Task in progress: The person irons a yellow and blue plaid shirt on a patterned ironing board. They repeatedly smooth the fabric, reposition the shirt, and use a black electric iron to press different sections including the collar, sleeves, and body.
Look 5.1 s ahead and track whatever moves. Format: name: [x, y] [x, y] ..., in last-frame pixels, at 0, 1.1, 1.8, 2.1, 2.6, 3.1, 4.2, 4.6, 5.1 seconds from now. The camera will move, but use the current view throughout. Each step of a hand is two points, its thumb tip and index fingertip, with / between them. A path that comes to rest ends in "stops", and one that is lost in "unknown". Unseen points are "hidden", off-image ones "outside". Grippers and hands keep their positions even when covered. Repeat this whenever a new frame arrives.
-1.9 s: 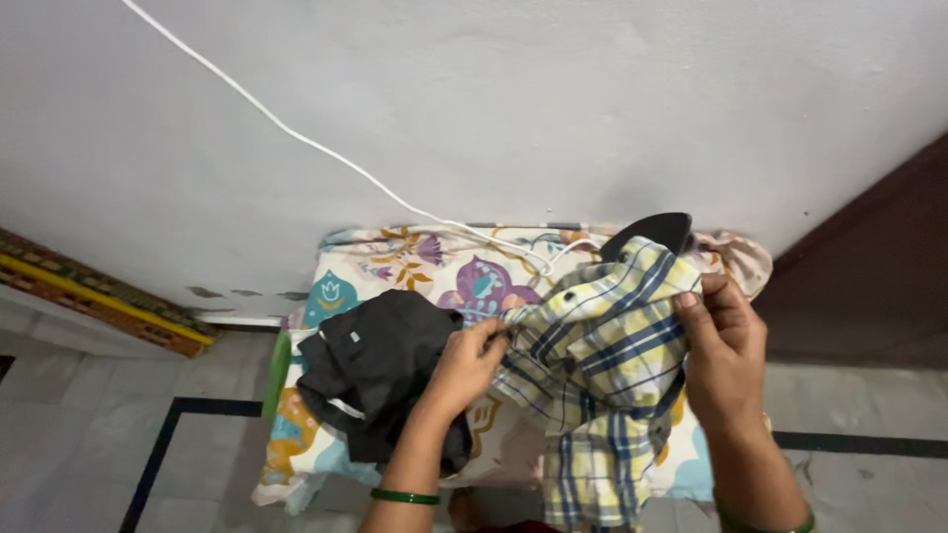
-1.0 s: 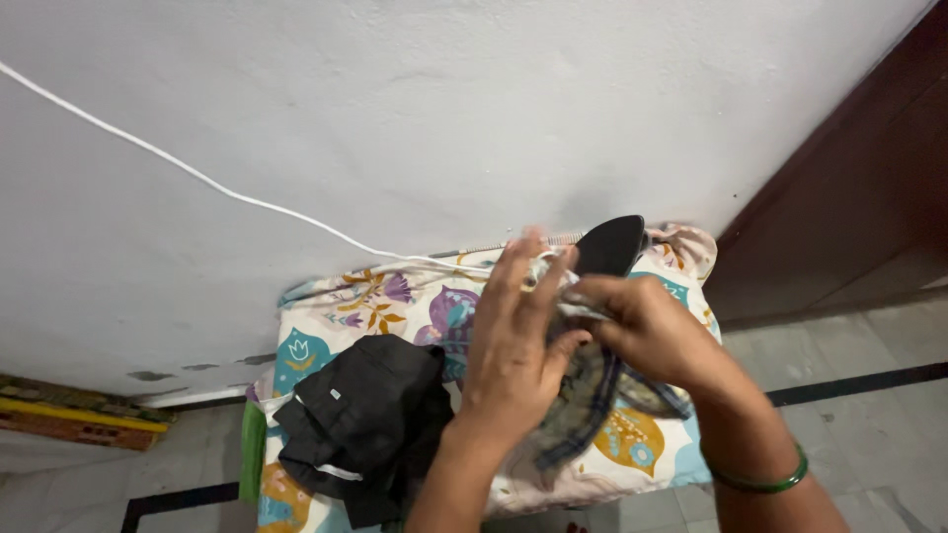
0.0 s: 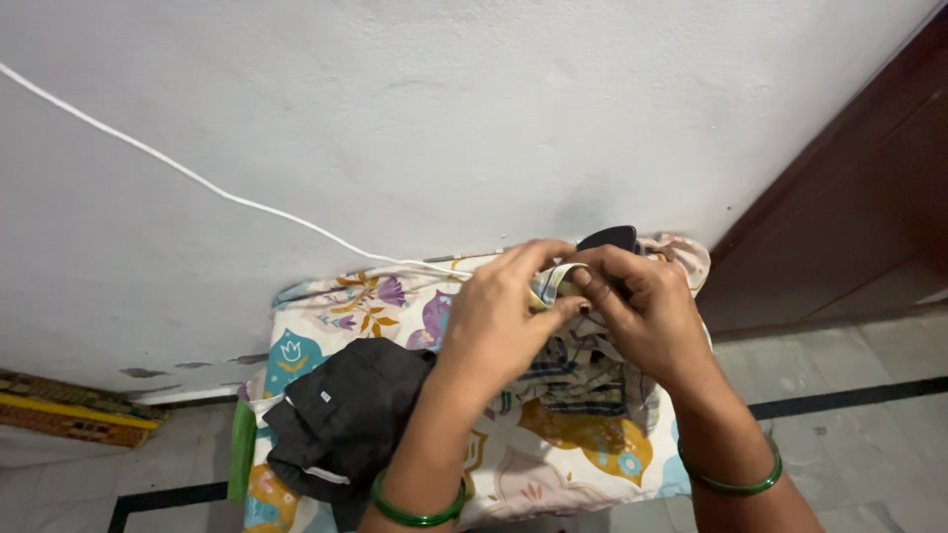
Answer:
yellow and blue plaid shirt: [570, 363] [650, 409] [561, 409] [563, 401] [575, 390] [572, 392] [552, 393] [552, 393] [561, 394]
black electric iron: [609, 243] [609, 243] [609, 243] [609, 243] [609, 243] [587, 293] [563, 322] [515, 308] [571, 318]
white power cord: [348, 246] [348, 246] [348, 246] [348, 246] [348, 246] [348, 246] [440, 247] [448, 233] [456, 244]
left hand: [581, 301]/[569, 248] [519, 412]/[536, 380] [474, 338]/[463, 316] [537, 364]/[523, 337] [536, 365]/[518, 337] [498, 374]/[486, 350] [488, 313]/[491, 306] [470, 271]/[473, 271] [505, 346]/[491, 316]
right hand: [582, 270]/[575, 265] [758, 419]/[757, 411] [582, 331]/[577, 316] [545, 359]/[550, 331] [651, 301]/[668, 274] [600, 305]/[585, 281] [582, 349]/[552, 326] [514, 332]/[495, 310] [577, 347]/[549, 320]

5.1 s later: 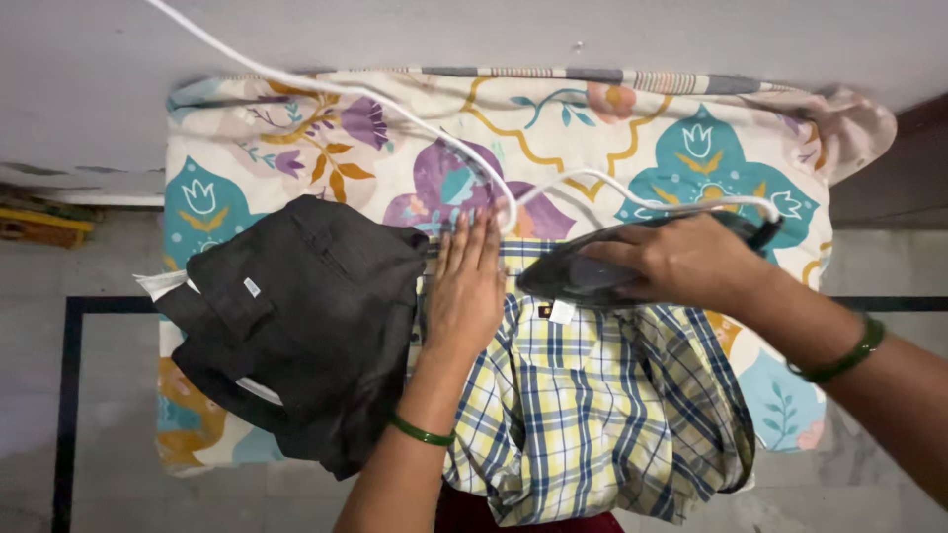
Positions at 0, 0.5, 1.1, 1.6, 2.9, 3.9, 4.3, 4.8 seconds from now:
yellow and blue plaid shirt: [578, 388] [568, 388] [582, 394] [577, 383] [595, 381] [578, 395] [572, 408] [567, 416]
black electric iron: [630, 266] [651, 266] [667, 272] [545, 245] [802, 149] [813, 168] stops
white power cord: [393, 107] [393, 107] [393, 107] [393, 107] [545, 77] [468, 94] stops
left hand: [503, 266]/[490, 215] [506, 282]/[476, 232] [480, 293]/[456, 256] [463, 309]/[428, 260] [602, 146]/[578, 89] [521, 282]/[511, 237] [473, 277]/[476, 266] [418, 322]/[394, 279]
right hand: [619, 299]/[584, 244] [631, 276]/[609, 226] [650, 291]/[619, 236] [528, 273]/[497, 219] [773, 175]/[823, 112] [579, 296]/[592, 245] [630, 291]/[626, 265] [662, 303]/[673, 301]

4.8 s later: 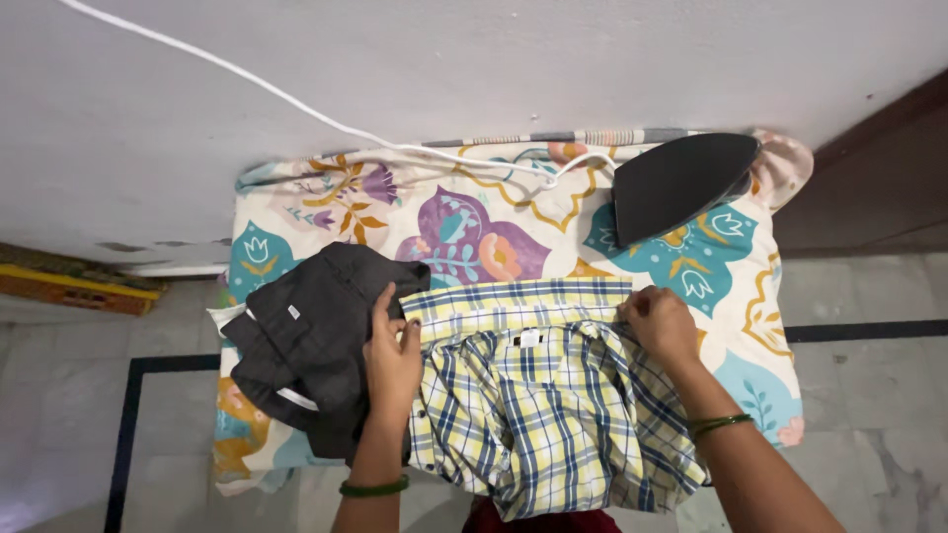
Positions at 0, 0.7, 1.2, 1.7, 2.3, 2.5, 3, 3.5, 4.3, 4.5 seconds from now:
yellow and blue plaid shirt: [541, 400] [551, 392] [377, 313] [438, 352] [486, 415] [490, 393] [628, 419] [722, 373] [602, 425] [574, 370]
left hand: [413, 324]/[394, 292] [399, 330]/[403, 313] [242, 419]/[246, 421] [574, 480]/[577, 470] [567, 296]/[555, 266] [523, 250]/[511, 235] [534, 412]/[539, 392] [503, 261]/[502, 227] [441, 347]/[445, 325] [471, 279]/[466, 274]
right hand: [622, 307]/[634, 306] [692, 326]/[689, 300] [604, 112]/[592, 86] [546, 183]/[534, 160] [572, 303]/[575, 273] [546, 322]/[549, 320] [875, 482]/[846, 463] [830, 324]/[817, 311] [799, 391]/[788, 389] [683, 288]/[687, 297]

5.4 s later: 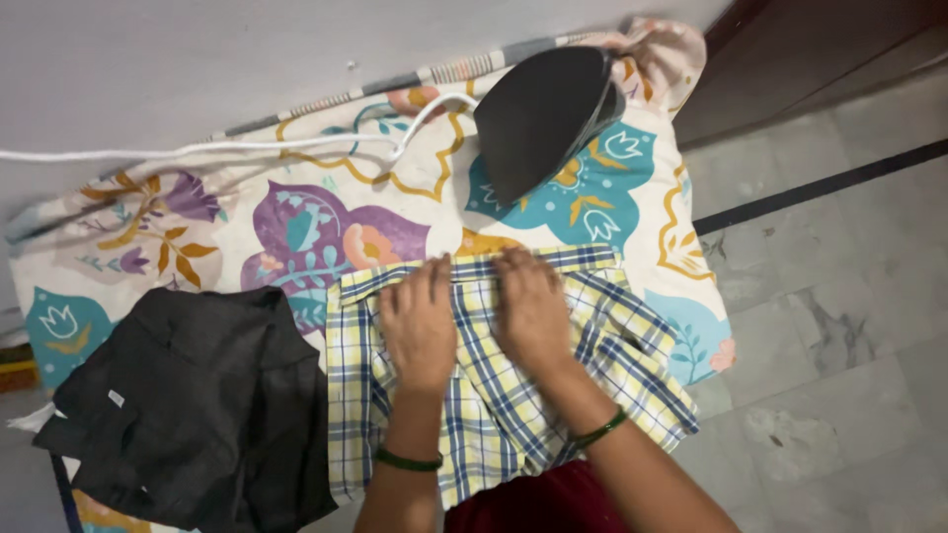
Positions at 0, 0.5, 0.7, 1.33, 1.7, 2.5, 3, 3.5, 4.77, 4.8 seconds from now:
yellow and blue plaid shirt: [489, 378] [490, 376] [514, 371] [494, 365] [504, 373] [498, 367] [504, 373] stops
black electric iron: [544, 121] [544, 121] [544, 121] [544, 121] [544, 121] [551, 236] [464, 257] [503, 249] [526, 250] [538, 247]
left hand: [440, 293]/[442, 255] [391, 303]/[394, 281] [427, 328]/[410, 281] [415, 317]/[401, 279] [416, 318]/[403, 282] [395, 327]/[372, 291] [370, 332]/[331, 301] [392, 325]/[361, 286] [398, 326]/[368, 291] [400, 324]/[368, 289]
right hand: [498, 285]/[497, 252] [566, 288]/[566, 252] [425, 325]/[419, 279] [579, 256]/[625, 215] [623, 177]/[665, 85] [553, 256]/[511, 214] [454, 262]/[423, 239] [501, 272]/[460, 233] [524, 267]/[485, 239] [536, 262]/[496, 239]

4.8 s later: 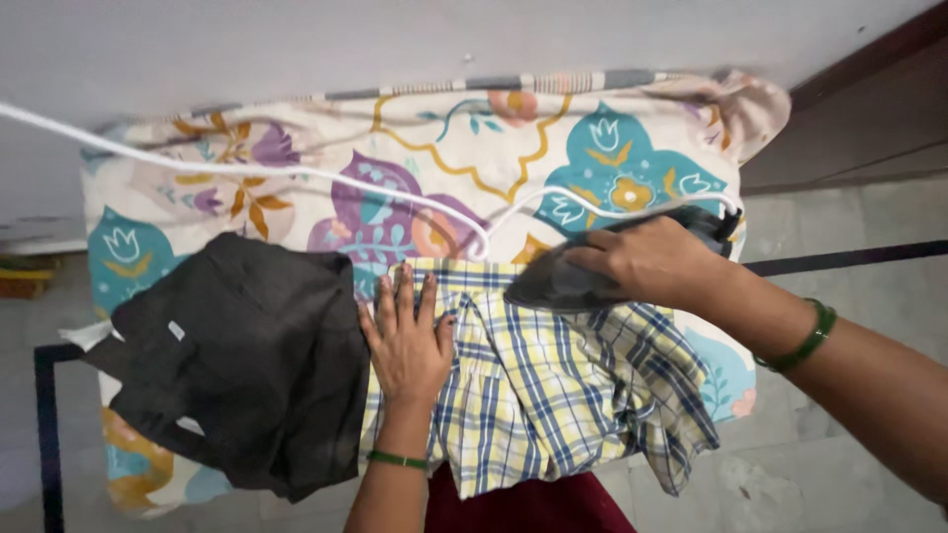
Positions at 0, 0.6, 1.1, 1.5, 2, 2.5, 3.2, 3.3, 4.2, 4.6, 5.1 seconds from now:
yellow and blue plaid shirt: [530, 382] [550, 371] [550, 371] [550, 371] [546, 376] [557, 387] [499, 426] [516, 429] [528, 469] outside outside
black electric iron: [615, 266] [737, 225] [670, 152] [669, 153] [647, 152] stops
white power cord: [355, 182] [490, 25] [431, 69] [359, 92] stops
left hand: [451, 313]/[428, 273] [555, 77]/[568, 73] [494, 85]/[492, 83] [530, 214]/[529, 195] [615, 270]/[617, 250] [598, 312]/[587, 311] [416, 404]/[408, 406] [416, 405]/[408, 407] [486, 457]/[501, 390] [475, 440]/[481, 414] [201, 482]/[186, 477]
right hand: [604, 281]/[570, 250] [773, 233]/[745, 207] [689, 122]/[707, 125] [684, 138]/[704, 107] [655, 295]/[659, 274] [663, 376]/[655, 372] [601, 404]/[592, 376] [671, 382]/[662, 374] [660, 412]/[654, 394] outside/[801, 512] outside

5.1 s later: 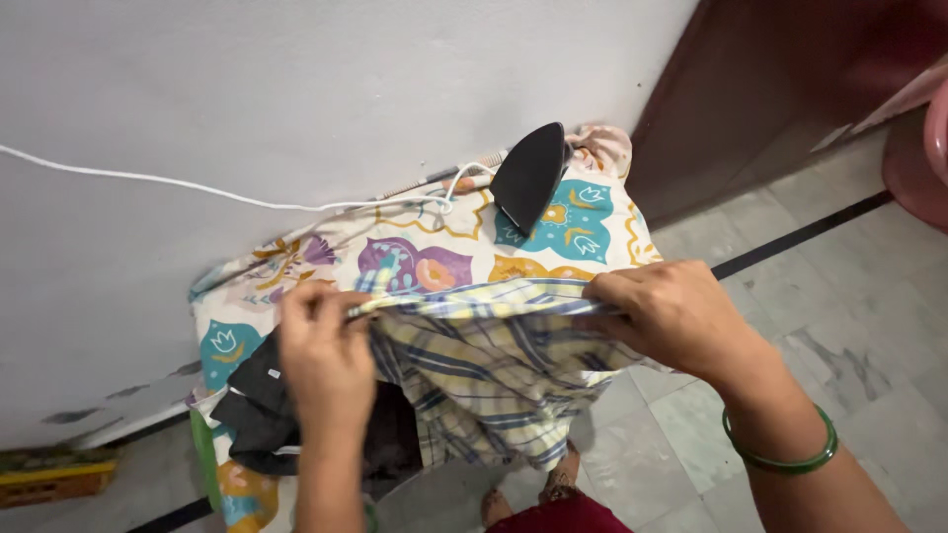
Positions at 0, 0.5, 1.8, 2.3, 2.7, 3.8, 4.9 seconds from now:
yellow and blue plaid shirt: [489, 363] [495, 410] [514, 318] [511, 312] [503, 329] [494, 314] [504, 319]
black electric iron: [529, 176] [529, 176] [529, 176] [540, 173] [540, 222] [536, 245] [570, 236]
white power cord: [348, 204] [348, 204] [348, 204] [348, 204] [348, 204] [417, 214] [421, 224]
left hand: [361, 316]/[360, 299] [239, 398]/[219, 391] [504, 289]/[495, 259] [490, 291]/[487, 272] [460, 305]/[451, 274] [436, 224]/[431, 208] [483, 286]/[467, 256]
right hand: [587, 318]/[597, 299] [706, 329]/[689, 313] [566, 268]/[585, 240] [563, 175]/[562, 139] [555, 227]/[545, 205] [540, 258]/[523, 248] [565, 262]/[571, 239]

